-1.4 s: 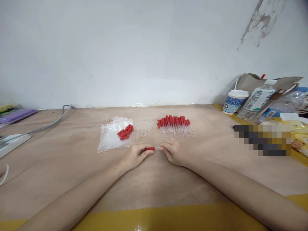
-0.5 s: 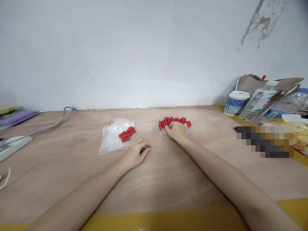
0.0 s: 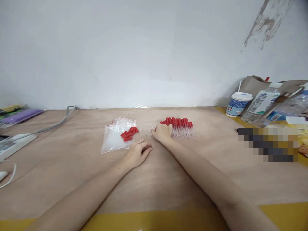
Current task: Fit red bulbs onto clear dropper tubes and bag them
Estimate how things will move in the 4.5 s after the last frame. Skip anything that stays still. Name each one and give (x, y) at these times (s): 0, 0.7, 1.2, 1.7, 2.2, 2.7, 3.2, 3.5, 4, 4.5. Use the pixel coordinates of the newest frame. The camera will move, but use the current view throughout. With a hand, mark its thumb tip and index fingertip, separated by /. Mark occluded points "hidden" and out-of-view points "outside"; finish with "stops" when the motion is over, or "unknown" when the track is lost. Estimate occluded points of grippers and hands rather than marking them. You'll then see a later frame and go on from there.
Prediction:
red rubber bulb: hidden (126, 134) (150, 153) (150, 149) (151, 148) (153, 152) (151, 149) (152, 153) (151, 154) (158, 139)
clear dropper tube: (154, 129) (156, 130) (167, 149) (163, 152) (162, 147) (162, 151) (162, 148) (162, 151) (161, 154) (167, 144)
left hand: (150, 147)/(151, 148) (129, 134)/(127, 135) (153, 155)/(152, 151) (152, 150)/(154, 150) (154, 149)/(155, 148) (156, 154)/(156, 156) (154, 150)/(155, 149) (155, 154)/(157, 153) (156, 156)/(157, 155) (152, 151)/(154, 140)
right hand: (153, 129)/(157, 132) (157, 131)/(158, 132) (176, 148)/(178, 151) (166, 151)/(168, 152) (165, 149)/(162, 150) (164, 150)/(161, 152) (168, 150)/(163, 149) (167, 151)/(163, 151) (164, 154)/(162, 156) (170, 143)/(169, 146)

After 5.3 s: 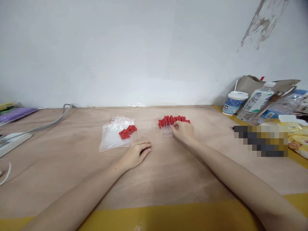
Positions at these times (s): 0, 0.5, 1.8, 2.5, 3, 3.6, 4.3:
red rubber bulb: hidden (125, 136) (151, 147) (151, 151) (152, 152) (152, 152) (157, 124)
clear dropper tube: hidden (154, 133) (161, 147) (161, 150) (162, 151) (161, 151) (160, 131)
left hand: (150, 149)/(154, 146) (130, 135)/(131, 135) (153, 148)/(155, 146) (155, 153)/(156, 150) (155, 154)/(157, 154) (155, 154)/(157, 153) (148, 149)/(151, 144)
right hand: (172, 126)/(173, 128) (155, 133)/(157, 135) (165, 149)/(160, 147) (166, 152)/(160, 150) (167, 152)/(162, 153) (163, 153)/(161, 154) (158, 128)/(160, 130)

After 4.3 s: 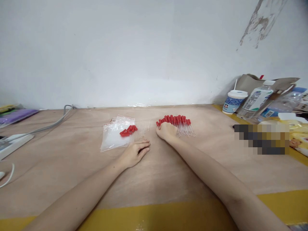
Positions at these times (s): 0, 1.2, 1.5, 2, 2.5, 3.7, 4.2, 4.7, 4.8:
red rubber bulb: hidden (127, 133) (149, 144) (150, 146) (151, 146) (152, 150) (153, 145) (157, 123) (157, 123)
clear dropper tube: hidden (157, 136) (166, 148) (164, 143) (161, 146) (161, 150) (162, 147) (159, 130) (159, 130)
left hand: (149, 149)/(152, 144) (130, 134)/(130, 136) (150, 145)/(151, 143) (152, 147)/(154, 146) (154, 147)/(155, 148) (155, 153)/(157, 150) (149, 145)/(149, 139) (126, 133)/(127, 132) (126, 134)/(127, 132)
right hand: (158, 127)/(161, 130) (163, 136)/(164, 137) (172, 148)/(173, 144) (166, 144)/(167, 145) (163, 147)/(161, 148) (164, 150)/(162, 151) (165, 146)/(163, 149) (159, 127)/(161, 131) (159, 127)/(162, 131)

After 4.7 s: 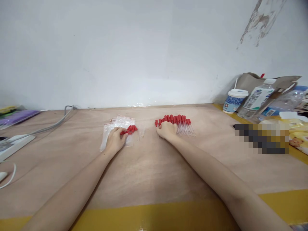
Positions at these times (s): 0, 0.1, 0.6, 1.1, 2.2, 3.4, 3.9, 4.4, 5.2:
red rubber bulb: (123, 132) (123, 132) (124, 132) (135, 133) (150, 146) (151, 148) (151, 152) (151, 153) (179, 118)
clear dropper tube: hidden hidden (145, 133) (149, 133) (162, 144) (162, 147) (161, 151) (161, 152) (183, 126)
left hand: (126, 133)/(127, 132) (126, 134)/(127, 132) (125, 133)/(127, 130) (132, 135)/(135, 132) (151, 147)/(152, 147) (153, 150)/(155, 147) (155, 155)/(157, 154) (155, 154)/(157, 153) (153, 153)/(157, 146)
right hand: (158, 127)/(161, 130) (159, 127)/(161, 131) (146, 130)/(148, 132) (150, 134)/(152, 137) (169, 145)/(165, 144) (168, 148)/(165, 147) (166, 151)/(164, 153) (163, 151)/(163, 154) (178, 122)/(180, 126)

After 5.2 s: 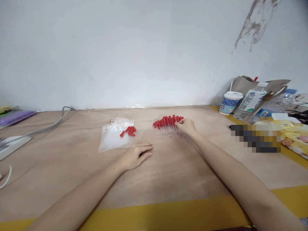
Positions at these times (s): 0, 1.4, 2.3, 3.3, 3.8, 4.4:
red rubber bulb: hidden (131, 134) (153, 148) (153, 152) (152, 150) (152, 153)
clear dropper tube: hidden (159, 141) (164, 144) (161, 151) (162, 149) (161, 152)
left hand: (152, 154)/(156, 147) (133, 135)/(134, 134) (153, 149)/(156, 146) (156, 153)/(159, 153) stops
right hand: (177, 123)/(178, 127) (164, 149)/(160, 145) (168, 146)/(165, 146) (168, 151)/(159, 150) (167, 150)/(164, 151) (163, 152)/(163, 155)

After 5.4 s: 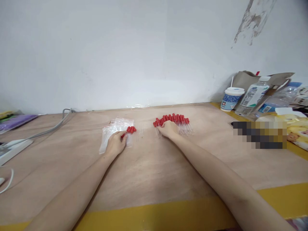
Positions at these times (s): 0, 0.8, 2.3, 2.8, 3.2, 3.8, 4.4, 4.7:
red rubber bulb: (156, 124) hidden (148, 125) stops
red rubber bulb: (123, 135) (125, 133) (152, 149) (154, 152) (152, 151) (152, 153) (159, 136) (160, 122)
clear dropper tube: hidden (141, 131) (162, 148) (163, 152) (162, 149) (162, 152) (168, 143) (164, 129)
left hand: (126, 135)/(128, 133) (125, 135)/(129, 132) (156, 151)/(156, 150) (155, 153)/(158, 154) (157, 153)/(158, 152) (156, 155)/(158, 153) (142, 139)/(141, 132) (133, 134)/(130, 127)
right hand: (158, 126)/(162, 128) (144, 128)/(144, 128) (168, 149)/(164, 148) (166, 151)/(161, 152) (168, 149)/(163, 149) (166, 151)/(163, 154) (170, 144)/(168, 147) (164, 127)/(165, 132)

